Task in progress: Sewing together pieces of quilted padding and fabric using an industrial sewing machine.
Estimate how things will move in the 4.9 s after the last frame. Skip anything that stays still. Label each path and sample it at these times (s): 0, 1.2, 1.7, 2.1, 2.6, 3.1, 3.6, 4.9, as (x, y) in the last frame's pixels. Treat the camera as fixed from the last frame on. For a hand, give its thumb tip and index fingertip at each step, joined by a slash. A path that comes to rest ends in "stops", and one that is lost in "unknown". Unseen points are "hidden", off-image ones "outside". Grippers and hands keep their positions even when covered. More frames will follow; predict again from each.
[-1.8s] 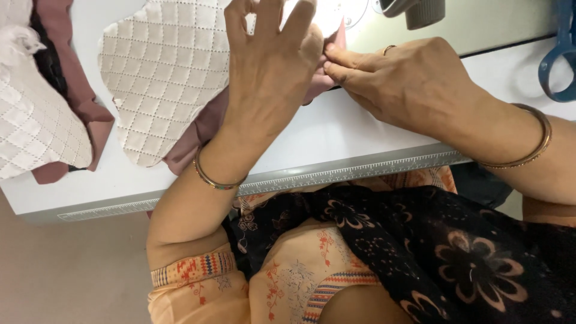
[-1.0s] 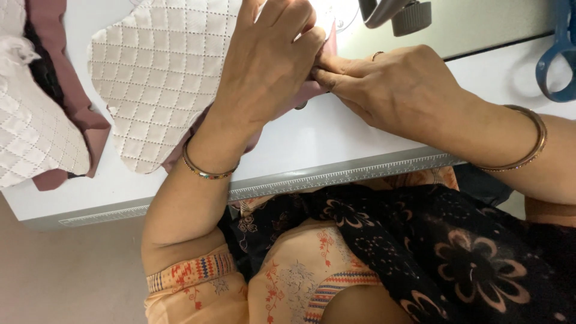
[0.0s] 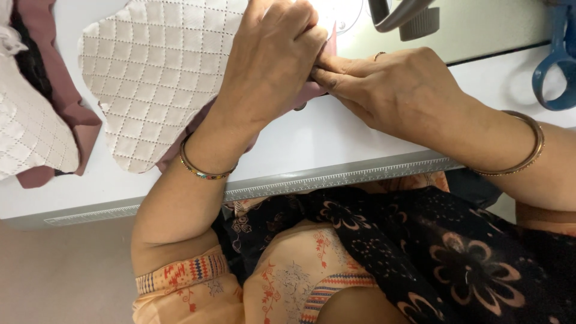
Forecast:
left hand: (318, 81)/(317, 43) (322, 70)/(317, 38) (313, 70)/(320, 44) (319, 58)/(323, 42) (311, 55)/(314, 42) (321, 67)/(319, 38) (310, 53)/(308, 20) (313, 66)/(309, 45)
right hand: (332, 92)/(319, 77) (336, 91)/(323, 66) (337, 93)/(329, 71) (336, 96)/(329, 72) (333, 97)/(322, 71) (332, 96)/(324, 68) (332, 96)/(321, 64) (333, 91)/(324, 69)

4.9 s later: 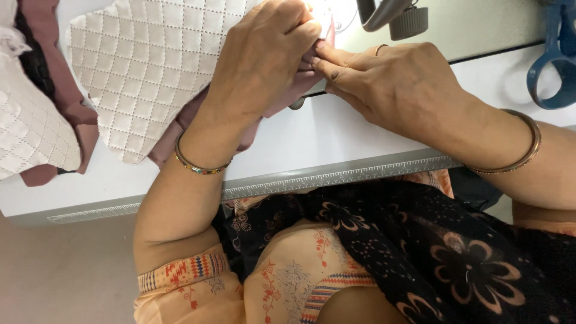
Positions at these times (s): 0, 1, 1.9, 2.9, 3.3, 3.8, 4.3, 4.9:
white quilted padding with mauve fabric: (187, 59) (188, 60) (198, 67) (188, 63) (188, 63) (196, 64) (201, 64) (205, 69)
left hand: (313, 62)/(309, 40) (314, 63)/(309, 30) (321, 63)/(320, 42) (315, 64)/(310, 45) (315, 52)/(306, 44) (318, 58)/(320, 33) (304, 48)/(306, 34) (318, 59)/(313, 44)
right hand: (332, 87)/(324, 65) (334, 87)/(329, 60) (334, 87)/(334, 71) (337, 92)/(326, 74) (333, 89)/(328, 71) (336, 85)/(330, 67) (338, 83)/(320, 59) (338, 87)/(327, 68)

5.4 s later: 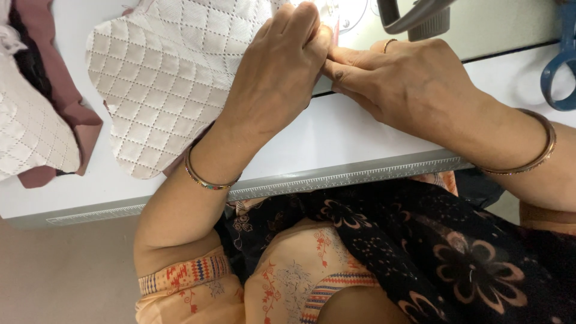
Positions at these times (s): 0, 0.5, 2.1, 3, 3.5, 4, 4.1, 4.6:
white quilted padding with mauve fabric: (201, 68) (200, 72) (173, 73) (143, 73) (125, 62) (130, 61) (128, 62) (110, 66)
left hand: (322, 50)/(318, 35) (318, 50)/(320, 30) (270, 47)/(272, 43) (235, 68)/(239, 64) (221, 72)/(233, 60) (236, 75)/(234, 71) (230, 76)/(235, 70) (230, 62)/(215, 60)
right hand: (341, 85)/(330, 68) (340, 84)/(333, 69) (295, 90)/(302, 82) (288, 75)/(288, 49) (290, 52)/(292, 47) (274, 70)/(271, 62) (273, 63)/(266, 58) (281, 49)/(282, 45)

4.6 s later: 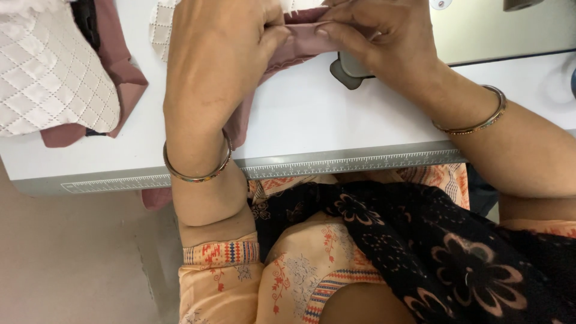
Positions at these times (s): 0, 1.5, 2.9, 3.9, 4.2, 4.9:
white quilted padding with mauve fabric: (167, 27) (291, 19) (301, 15) (309, 14) (284, 9) (278, 17)
left hand: (281, 35)/(268, 31) (275, 38)/(273, 40) (282, 41)/(275, 40) (297, 40)/(294, 25) (286, 52)/(294, 38) (326, 58)/(299, 53)
right hand: (327, 30)/(328, 26) (325, 38)/(335, 38) (321, 42)/(341, 40) (323, 39)/(325, 32) (323, 51)/(324, 46) (323, 54)/(326, 51)

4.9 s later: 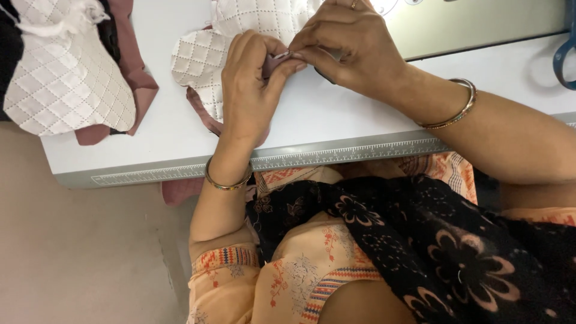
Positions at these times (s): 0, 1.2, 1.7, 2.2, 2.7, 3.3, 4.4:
white quilted padding with mauve fabric: (256, 25) (280, 57) (291, 50) (300, 39) (305, 37) (297, 34) (318, 51)
left hand: (303, 61)/(277, 58) (325, 92)/(323, 92) (322, 83)/(316, 105) (339, 93)/(318, 110) (340, 92)/(328, 105) (333, 88)/(322, 96) (359, 103)/(361, 99)
right hand: (303, 57)/(306, 54) (300, 136)/(308, 113) (400, 51)/(398, 33) (399, 36)/(378, 10) (398, 30)/(379, 6) (391, 30)/(379, 10) (407, 11)/(403, 8)

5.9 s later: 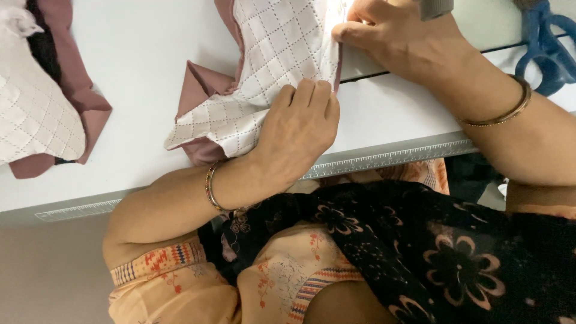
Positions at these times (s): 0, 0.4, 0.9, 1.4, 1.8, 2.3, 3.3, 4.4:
white quilted padding with mauve fabric: (275, 72) (274, 72) (274, 76) (278, 77) (285, 80) (282, 81) (257, 68) (261, 72)
left hand: (319, 116)/(322, 98) (318, 115)/(320, 105) (321, 122)/(324, 101) (324, 125)/(326, 103) (329, 125)/(331, 102) (328, 123)/(331, 98) (311, 93)/(314, 76) (311, 111)/(319, 84)
right hand: (362, 35)/(341, 35) (354, 35)/(355, 35) (357, 47)/(346, 43) (362, 45)/(346, 35) (363, 41)/(352, 39) (361, 39)/(342, 36) (364, 40)/(360, 32) (363, 44)/(342, 46)

